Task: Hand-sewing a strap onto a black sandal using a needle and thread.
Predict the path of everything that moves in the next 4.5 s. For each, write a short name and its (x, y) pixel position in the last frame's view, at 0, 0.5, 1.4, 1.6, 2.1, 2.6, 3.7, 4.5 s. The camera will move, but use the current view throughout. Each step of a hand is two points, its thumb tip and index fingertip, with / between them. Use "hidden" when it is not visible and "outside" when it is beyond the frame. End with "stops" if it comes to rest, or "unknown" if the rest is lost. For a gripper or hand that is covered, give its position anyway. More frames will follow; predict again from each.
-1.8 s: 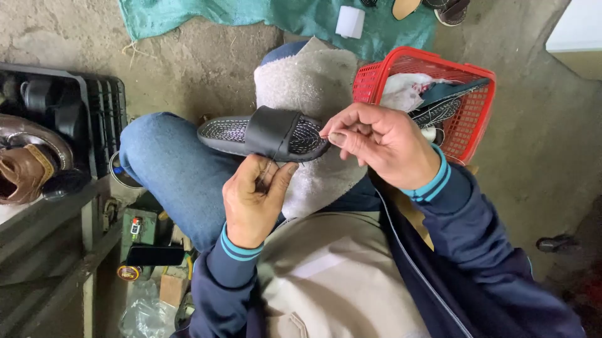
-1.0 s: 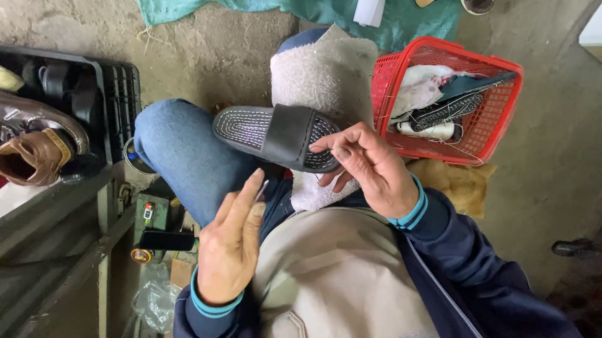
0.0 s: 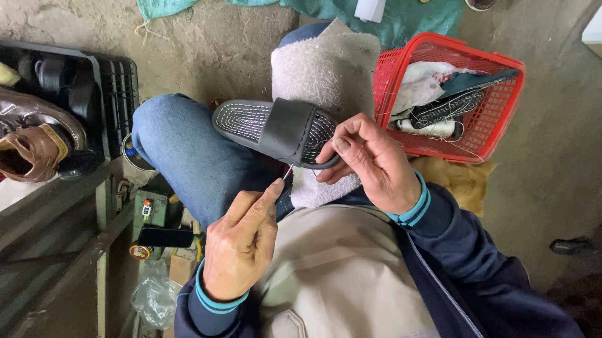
black slide sandal: (277, 132) (279, 129) (284, 122) (284, 121) (281, 124) (286, 128) (287, 124) (286, 121)
sewing awl with wooden handle: (284, 177) (285, 169) (280, 172) (280, 169) hidden hidden (299, 151) (300, 148)
left hand: (263, 210)/(278, 182) (267, 204)/(280, 173) (268, 200)/(280, 159) (272, 194)/(281, 155) (266, 183)/(285, 150) (281, 186)/(299, 156) (279, 175)/(295, 147) (276, 171)/(300, 147)
right hand: (339, 143)/(338, 146) (331, 155)/(328, 159) (315, 167)/(304, 165) (311, 167)/(299, 166) (364, 127)/(366, 129) (327, 138)/(323, 130) (321, 142)/(326, 139) (320, 147)/(314, 146)

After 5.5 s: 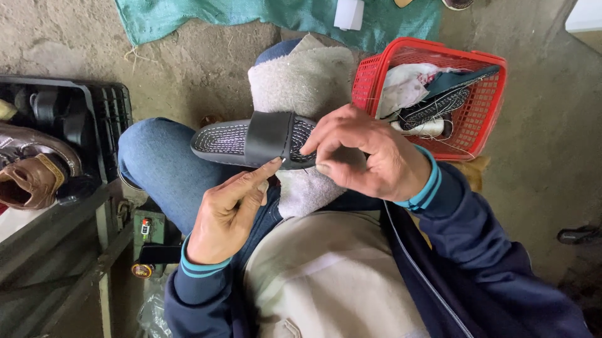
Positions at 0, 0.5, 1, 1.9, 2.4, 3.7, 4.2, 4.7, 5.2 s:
black slide sandal: (261, 140) (262, 140) (264, 143) (266, 138) (265, 140) (266, 132) (266, 131) (265, 133) (274, 143)
sewing awl with wooden handle: (279, 163) (279, 163) (288, 166) (274, 167) (276, 166) (292, 151) (283, 156) (276, 160) (288, 166)
left hand: (258, 185)/(278, 162) (257, 185)/(276, 162) (266, 186)/(285, 165) (272, 178)/(265, 172) (273, 178)/(271, 170) (287, 164)/(291, 172) (280, 167)/(276, 164) (273, 174)/(270, 170) (284, 184)/(282, 170)
right hand: (319, 163)/(321, 167) (301, 153)/(297, 152) (303, 151)/(300, 142) (310, 135)/(293, 117) (311, 133)/(286, 106) (341, 105)/(288, 105) (317, 118)/(295, 103) (307, 135)/(298, 105) (312, 140)/(301, 123)

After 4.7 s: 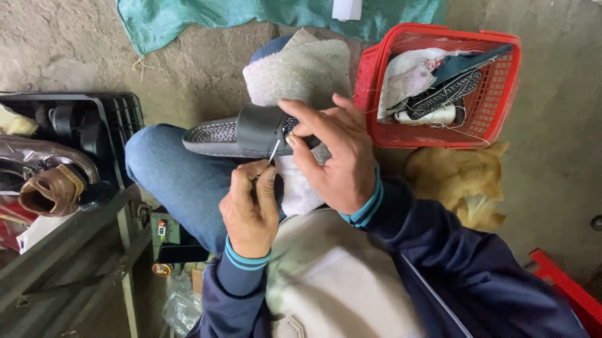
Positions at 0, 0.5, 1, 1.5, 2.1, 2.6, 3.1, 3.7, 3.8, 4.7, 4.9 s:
black slide sandal: (256, 134) (264, 144) (260, 141) (261, 144) (253, 143) (253, 142) (249, 148) (250, 149) (250, 152) stops
sewing awl with wooden handle: (270, 161) (281, 166) (272, 156) (273, 160) (260, 159) (252, 168) (246, 177) (249, 177) (253, 178) (255, 194) (257, 194)
left hand: (267, 174)/(265, 171) (278, 184)/(276, 170) (273, 166)/(269, 172) (271, 168)/(269, 171) (257, 168)/(257, 170) (265, 160)/(248, 174) (268, 156)/(238, 187) (263, 166)/(234, 192) (252, 184)/(244, 206) (248, 209)/(265, 173) (245, 213)/(267, 175)
right hand: (297, 134)/(283, 105) (301, 139)/(289, 122) (297, 136)/(280, 116) (302, 122)/(266, 86) (295, 132)/(261, 104) (292, 126)/(256, 104) (276, 137)/(248, 122) (275, 137)/(247, 116) (277, 136)/(252, 140) (283, 149)/(260, 158) (288, 155)/(262, 164)

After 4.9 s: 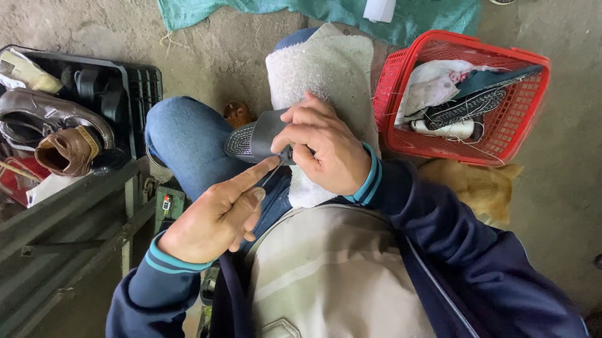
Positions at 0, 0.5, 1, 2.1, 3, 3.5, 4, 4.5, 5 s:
black slide sandal: (267, 137) (267, 131) (269, 128) (267, 122) (264, 122) (266, 125) stops
sewing awl with wooden handle: (268, 177) (266, 157) (264, 156) (268, 141) (265, 137) (260, 143) (267, 142) stops
left hand: (254, 193)/(279, 160) (268, 162)/(259, 164) (275, 149)/(249, 171) (264, 147)/(265, 165) (279, 141)/(267, 164) (256, 152)/(266, 158) (262, 148)/(270, 158) (262, 150)/(268, 163) (265, 145)/(274, 156)
right hand: (303, 142)/(277, 148) (295, 128)/(271, 131) (293, 123)/(262, 115) (288, 113)/(263, 96) (288, 115)/(265, 82) (291, 112)/(268, 88) (290, 113)/(267, 90) stops

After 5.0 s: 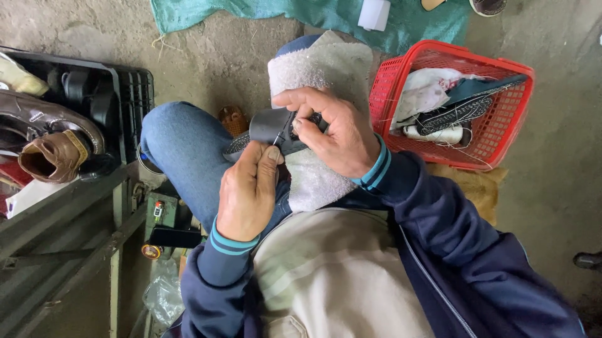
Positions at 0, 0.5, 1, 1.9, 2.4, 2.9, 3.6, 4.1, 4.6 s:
black slide sandal: (274, 131) (273, 131) (273, 132) (274, 133) (272, 132) (272, 134) (281, 129) (270, 126) (262, 132)
sewing awl with wooden handle: (274, 144) (259, 141) (269, 151) (270, 152) (275, 151) (97, 246) (263, 155) (265, 161) (265, 179)
left hand: (269, 150)/(278, 162) (258, 149)/(278, 161) (265, 155)/(263, 175) (268, 158)/(267, 166) (272, 157)/(271, 168) (24, 254)/(103, 232) (284, 147)/(268, 132) (279, 145)/(273, 146) (272, 155)/(268, 164)
right hand: (297, 121)/(273, 99) (294, 122)/(271, 88) (298, 119)/(276, 91) (297, 122)/(275, 95) (296, 120)/(276, 94) (302, 121)/(282, 106) (328, 95)/(325, 45) (300, 101)/(284, 53) (286, 96)/(258, 60)

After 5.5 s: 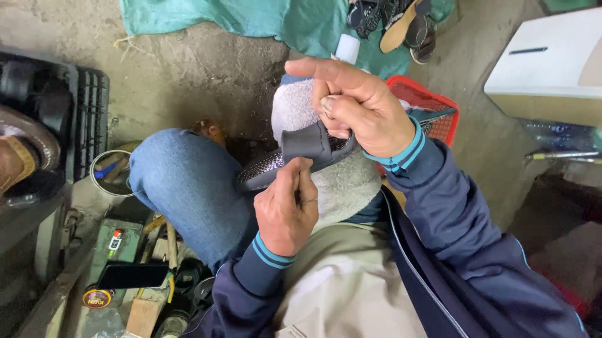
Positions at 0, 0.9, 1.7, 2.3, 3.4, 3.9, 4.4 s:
black slide sandal: (299, 153) (333, 235) (338, 265) (302, 210) (271, 136) (268, 142) (268, 142)
left hand: (300, 171)/(305, 164) (319, 247)/(310, 232) (317, 285)/(302, 273) (290, 231)/(277, 225) (260, 162)/(253, 157) (258, 167)/(253, 165) (259, 166)/(252, 165)
right hand: (328, 106)/(292, 67) (407, 204)/(398, 161) (413, 290)/(417, 269) (339, 225)/(332, 212) (303, 142)/(294, 139) (305, 131)/(302, 137) (307, 130)/(311, 137)

